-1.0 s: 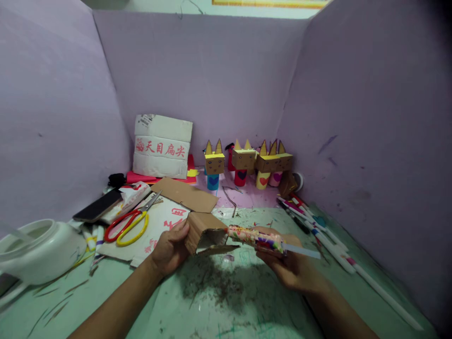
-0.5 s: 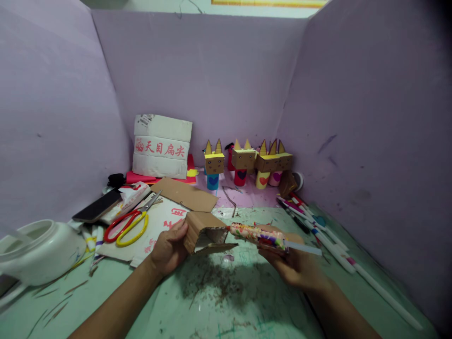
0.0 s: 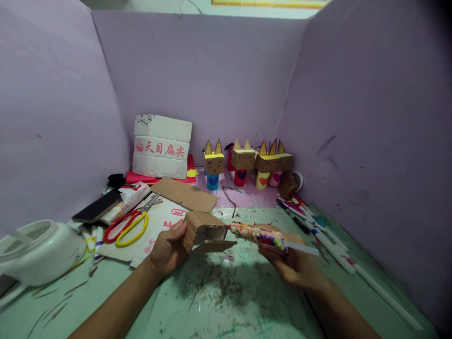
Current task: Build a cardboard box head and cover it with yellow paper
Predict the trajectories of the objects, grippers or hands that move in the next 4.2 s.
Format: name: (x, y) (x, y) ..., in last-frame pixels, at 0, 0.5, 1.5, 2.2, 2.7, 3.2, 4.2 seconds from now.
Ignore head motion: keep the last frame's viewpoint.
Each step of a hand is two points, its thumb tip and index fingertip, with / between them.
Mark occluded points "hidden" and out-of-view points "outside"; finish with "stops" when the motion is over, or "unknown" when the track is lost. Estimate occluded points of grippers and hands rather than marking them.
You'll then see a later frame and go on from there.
small brown cardboard box: (205, 232) (204, 231) (208, 238) (208, 238) (210, 239) (209, 238) (213, 244)
colorful patterned hot glue gun: (259, 236) (261, 236) (255, 243) (255, 242) (256, 241) (257, 240) (251, 214)
left hand: (192, 224)/(200, 217) (192, 223)/(200, 218) (199, 227)/(208, 223) (199, 227)/(208, 223) (202, 230)/(209, 225) (201, 228)/(207, 224) (200, 234)/(209, 225)
right hand: (262, 249)/(248, 233) (262, 248)/(249, 233) (255, 256)/(241, 239) (255, 255)/(241, 237) (256, 254)/(241, 235) (256, 252)/(243, 235) (249, 220)/(253, 231)

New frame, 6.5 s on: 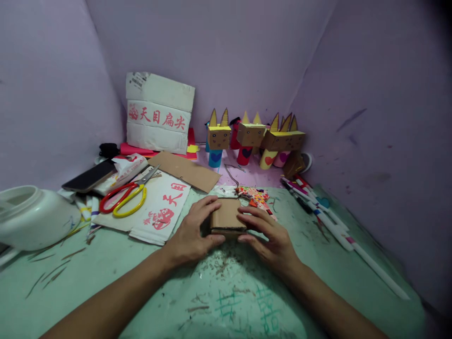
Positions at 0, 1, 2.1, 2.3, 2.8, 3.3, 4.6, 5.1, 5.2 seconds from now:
left hand: (224, 238)/(224, 205) (223, 238)/(222, 206) (222, 231)/(222, 206) (221, 233)/(220, 210) (221, 237)/(219, 214) (220, 237)/(219, 215) (218, 236)/(217, 212) stops
right hand: (241, 237)/(236, 217) (238, 237)/(238, 216) (236, 231)/(238, 214) stops

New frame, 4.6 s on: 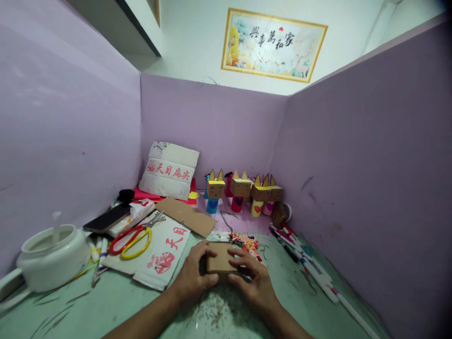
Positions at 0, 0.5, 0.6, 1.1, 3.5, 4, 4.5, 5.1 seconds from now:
left hand: (215, 281)/(215, 257) (219, 280)/(214, 256) (218, 280)/(213, 258) (218, 279)/(214, 258) (222, 286)/(224, 259) stops
right hand: (229, 276)/(229, 266) (229, 275)/(230, 267) (230, 275)/(230, 268) (226, 276)/(224, 264) (230, 271)/(229, 248) unknown

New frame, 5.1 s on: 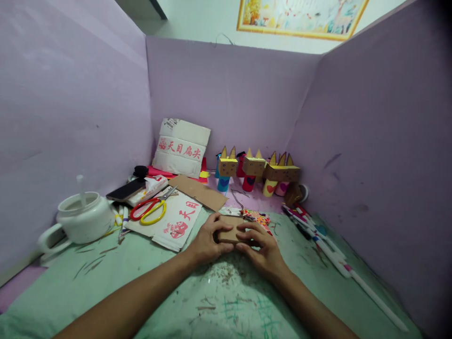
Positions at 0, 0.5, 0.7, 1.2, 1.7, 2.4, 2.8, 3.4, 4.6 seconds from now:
small brown cardboard box: (230, 230) (231, 231) (231, 230) (232, 231) (232, 229) (232, 230) (233, 229) (234, 228) (237, 237)
left hand: (233, 250)/(233, 229) (232, 249)/(233, 229) (231, 249)/(233, 229) (232, 249)/(232, 229) (233, 245)/(232, 228) (233, 246)/(232, 229) (233, 246)/(232, 228) (231, 247)/(231, 220) (240, 261)/(231, 219)
right hand: (238, 243)/(237, 240) (237, 243)/(237, 240) (236, 242)/(237, 240) (238, 247)/(237, 237) (238, 244)/(237, 238) (238, 244)/(238, 238) (238, 244)/(238, 236) (241, 247)/(245, 211) (242, 260)/(245, 219)

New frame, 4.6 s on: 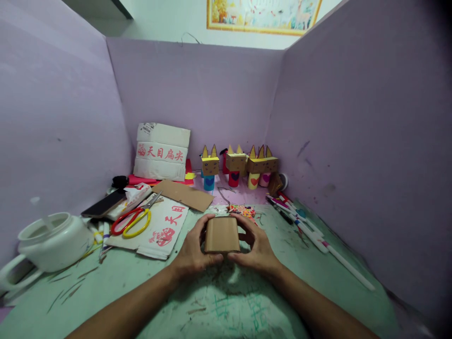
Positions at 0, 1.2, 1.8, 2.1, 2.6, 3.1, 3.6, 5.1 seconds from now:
small brown cardboard box: (222, 235) (227, 232) (227, 238) (228, 239) (202, 218) (212, 224) (224, 231) (223, 233)
left hand: (225, 258)/(216, 218) (221, 257)/(222, 213) (228, 261)/(221, 216) (229, 263)/(223, 219) (186, 209)/(200, 204) (203, 215)/(208, 212) (226, 239)/(212, 213) (228, 256)/(220, 219)
right hand: (227, 257)/(229, 216) (220, 260)/(234, 204) (222, 265)/(228, 211) (224, 266)/(228, 214) (258, 216)/(247, 199) (234, 237)/(228, 210) (219, 255)/(222, 212) (224, 254)/(224, 216)

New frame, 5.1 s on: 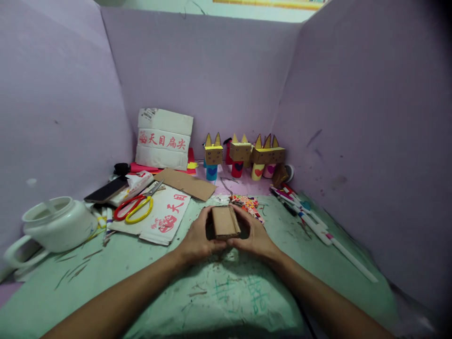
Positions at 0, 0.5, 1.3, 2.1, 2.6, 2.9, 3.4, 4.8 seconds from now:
small brown cardboard box: (225, 222) (204, 202) (223, 228) (224, 228) (224, 223) (222, 222) (208, 211) (202, 203)
colorful patterned hot glue gun: (246, 203) (246, 203) (246, 203) (246, 203) (246, 203) (246, 203) (245, 205) (244, 217)
left hand: (229, 244)/(222, 209) (193, 196)/(200, 193) (216, 211)/(224, 222) (226, 240)/(224, 205) (227, 239)/(216, 201) (228, 241)/(216, 199) (215, 220)/(200, 192) (210, 216)/(194, 191)
right hand: (226, 242)/(226, 205) (255, 200)/(249, 193) (227, 248)/(227, 199) (227, 236)/(225, 205) (223, 236)/(226, 204) (229, 236)/(228, 201) (241, 213)/(256, 216) (241, 231)/(238, 225)

